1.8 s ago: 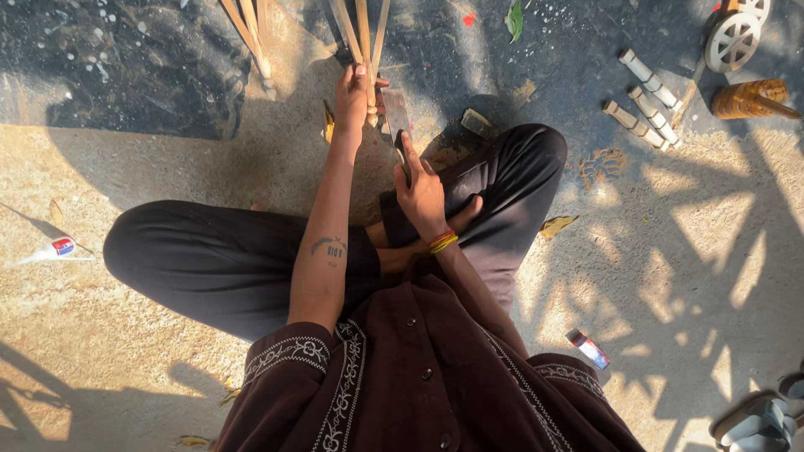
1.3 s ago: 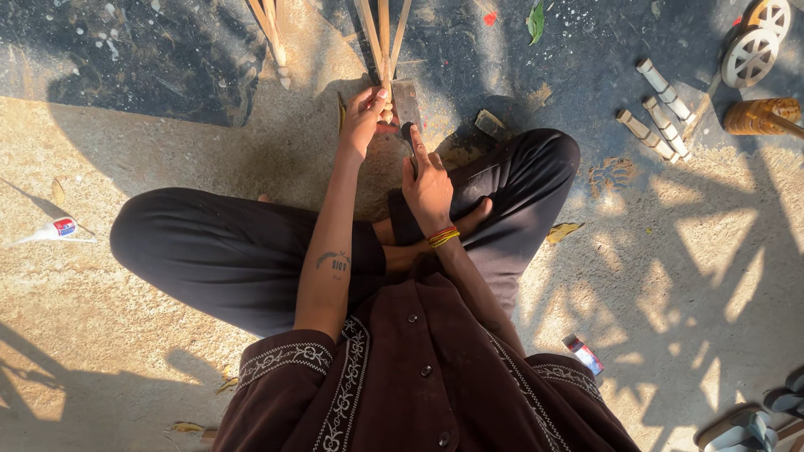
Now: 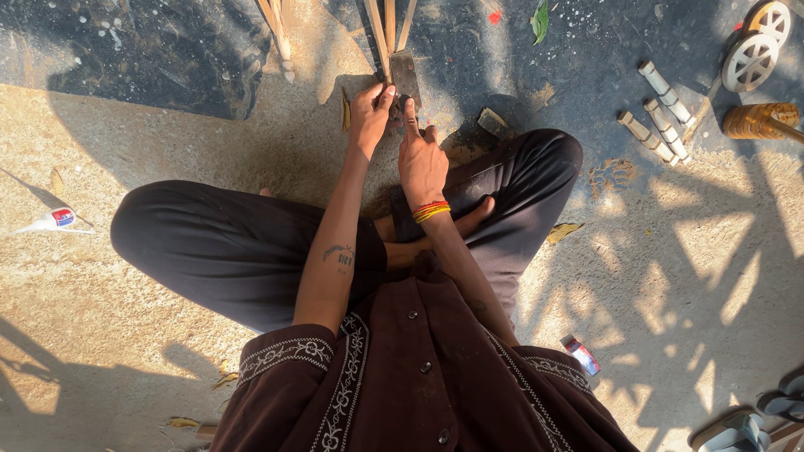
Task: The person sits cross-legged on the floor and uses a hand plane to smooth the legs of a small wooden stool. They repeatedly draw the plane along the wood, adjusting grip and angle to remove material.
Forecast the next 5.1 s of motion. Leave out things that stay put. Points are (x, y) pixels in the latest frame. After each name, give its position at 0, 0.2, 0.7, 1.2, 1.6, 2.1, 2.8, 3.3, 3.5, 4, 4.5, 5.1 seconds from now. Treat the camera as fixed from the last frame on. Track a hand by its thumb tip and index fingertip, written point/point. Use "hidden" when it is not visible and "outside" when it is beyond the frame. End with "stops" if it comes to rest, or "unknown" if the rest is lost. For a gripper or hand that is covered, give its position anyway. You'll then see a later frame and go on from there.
three-pronged bamboo stick piece: (391, 55) (391, 50) (391, 46) (392, 44) (393, 42) (393, 46) (394, 45) (393, 45) (393, 43) (391, 43) (391, 35) (391, 44)
broad flat-bladed knife: (407, 95) (408, 83) (414, 93) (408, 93) (408, 93) (416, 72) (428, 40) (394, 98) (392, 95) (391, 93) (443, 61) (411, 91)
left hand: (396, 81)/(399, 91) (394, 79)/(401, 87) (396, 77)/(403, 83) (398, 76)/(402, 85) (396, 74)/(400, 88) (397, 75)/(405, 80) (392, 82)/(406, 77) (403, 92)/(402, 81) (399, 88)/(400, 81) (391, 83)/(401, 80) (396, 67)/(403, 63) (401, 45)/(399, 49)
right hand: (408, 133)/(411, 98) (407, 119)/(409, 79) (413, 130)/(418, 94) (403, 129)/(412, 91) (404, 126)/(412, 86) (408, 106)/(420, 65) (420, 68)/(434, 26) (388, 133)/(403, 97) (387, 134)/(399, 100) (388, 131)/(400, 93) (436, 85)/(462, 36) (404, 113)/(411, 74)

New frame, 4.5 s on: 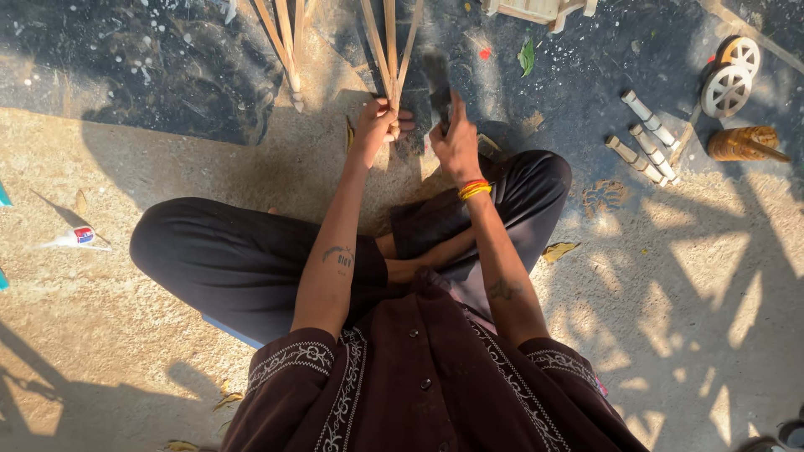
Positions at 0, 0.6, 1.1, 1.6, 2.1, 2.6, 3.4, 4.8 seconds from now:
broad flat-bladed knife: (440, 94) (410, 121) (412, 122) (411, 118) (415, 113) (418, 115) (413, 110) (414, 110)
left hand: (397, 101)/(403, 97) (401, 81)/(399, 85) (403, 83)/(396, 89) (400, 77)/(389, 86) (408, 79)/(393, 89) (412, 86)/(399, 90) (405, 74)/(400, 89) (408, 79)/(401, 98)
right hand: (433, 116)/(456, 72) (405, 142)/(410, 107) (405, 148)/(410, 110) (406, 147)/(407, 109) (411, 139)/(412, 101) (414, 136)/(417, 104) (408, 131)/(409, 96) (408, 132)/(410, 98)

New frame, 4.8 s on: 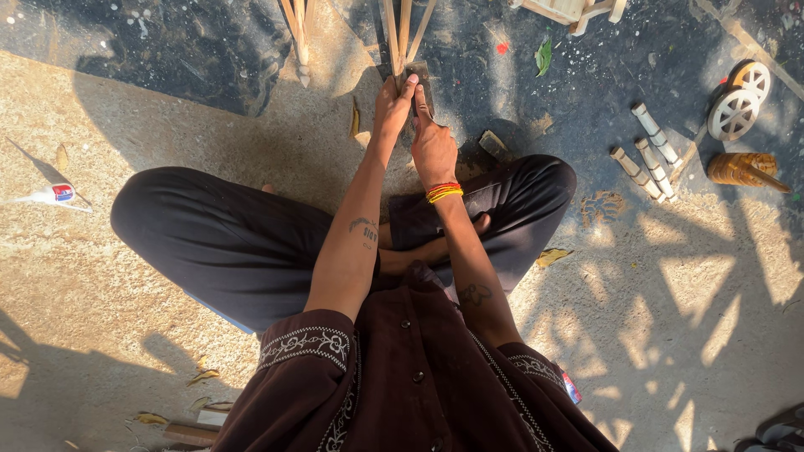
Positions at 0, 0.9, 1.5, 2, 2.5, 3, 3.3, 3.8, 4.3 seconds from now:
left hand: (420, 65)/(410, 84) (424, 67)/(411, 86) (421, 66)/(413, 85) (413, 55)/(408, 90) (421, 69)/(411, 86) (418, 70)/(413, 89) (414, 65)/(411, 90) (411, 54)/(408, 89) (382, 52)/(408, 88)
right hand: (414, 121)/(420, 86) (422, 115)/(429, 83) (421, 120)/(423, 87) (413, 105)/(416, 70) (420, 122)/(423, 87) (420, 124)/(421, 91) (415, 118)/(417, 84) (409, 104)/(413, 67) (423, 116)/(429, 80)

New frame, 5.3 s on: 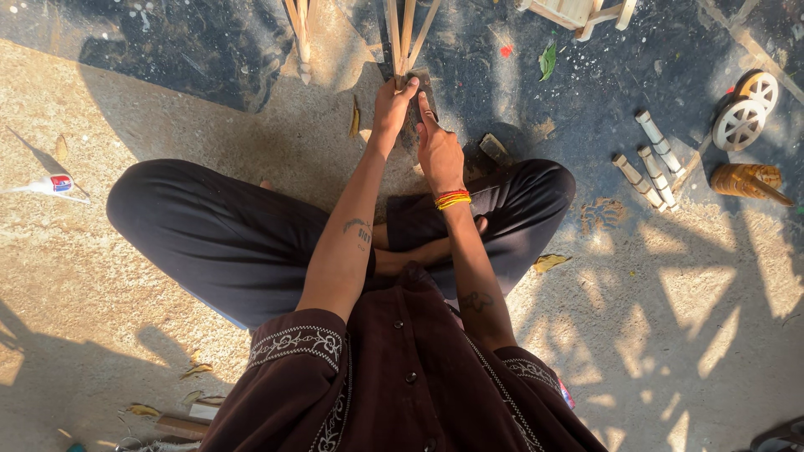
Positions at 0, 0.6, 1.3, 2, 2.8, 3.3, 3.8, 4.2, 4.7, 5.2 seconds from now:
broad flat-bladed knife: (426, 103) (422, 94) (422, 108) (419, 88) (411, 120) (407, 129) (405, 129) (404, 127) (404, 119) (405, 127)
left hand: (421, 66)/(418, 79) (416, 62)/(410, 91) (384, 56)/(407, 85) (390, 57)/(410, 80) (389, 68)/(416, 81) (418, 100)/(415, 88) (414, 99)/(408, 98) (411, 91)/(409, 104) (411, 87)/(405, 111) (415, 94)/(407, 110)
right hand: (420, 127)/(423, 93) (414, 114)/(417, 80) (417, 133)/(425, 99) (412, 107)/(421, 73) (401, 144)/(418, 108) (399, 148)/(408, 117) (398, 149)/(405, 120) (401, 148)/(401, 127) (406, 138)/(400, 109) (398, 147)/(399, 118)

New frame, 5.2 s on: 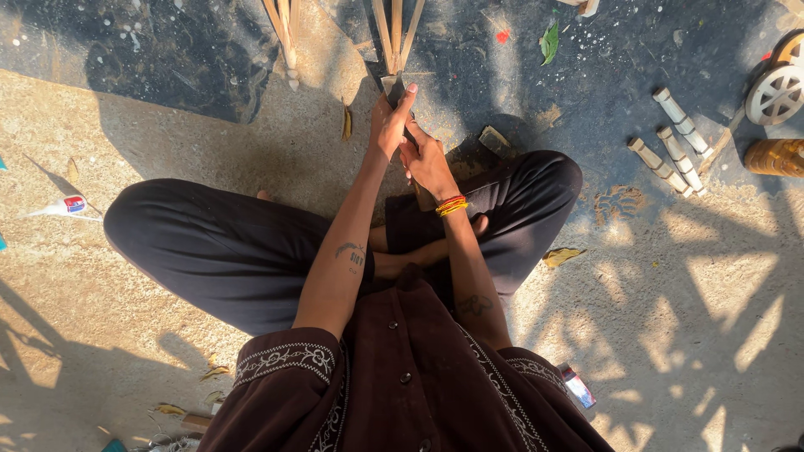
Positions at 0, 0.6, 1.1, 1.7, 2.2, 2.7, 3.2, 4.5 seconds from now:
broad flat-bladed knife: (406, 122) (406, 113) (405, 118) (405, 118) (404, 114) (401, 108) (401, 118) (421, 79)
left hand: (414, 87)/(409, 103) (407, 77)/(405, 107) (397, 83)/(404, 88) (395, 86)/(403, 92) (394, 83)/(401, 85) (386, 72)/(398, 94) (390, 76)/(399, 93) (372, 73)/(391, 105)
right hand: (400, 143)/(399, 113) (404, 130)/(396, 104) (400, 142)/(402, 103) (403, 142)/(403, 101) (403, 140)/(401, 96) (402, 130)/(397, 88) (399, 141)/(398, 101) (419, 105)/(430, 60)

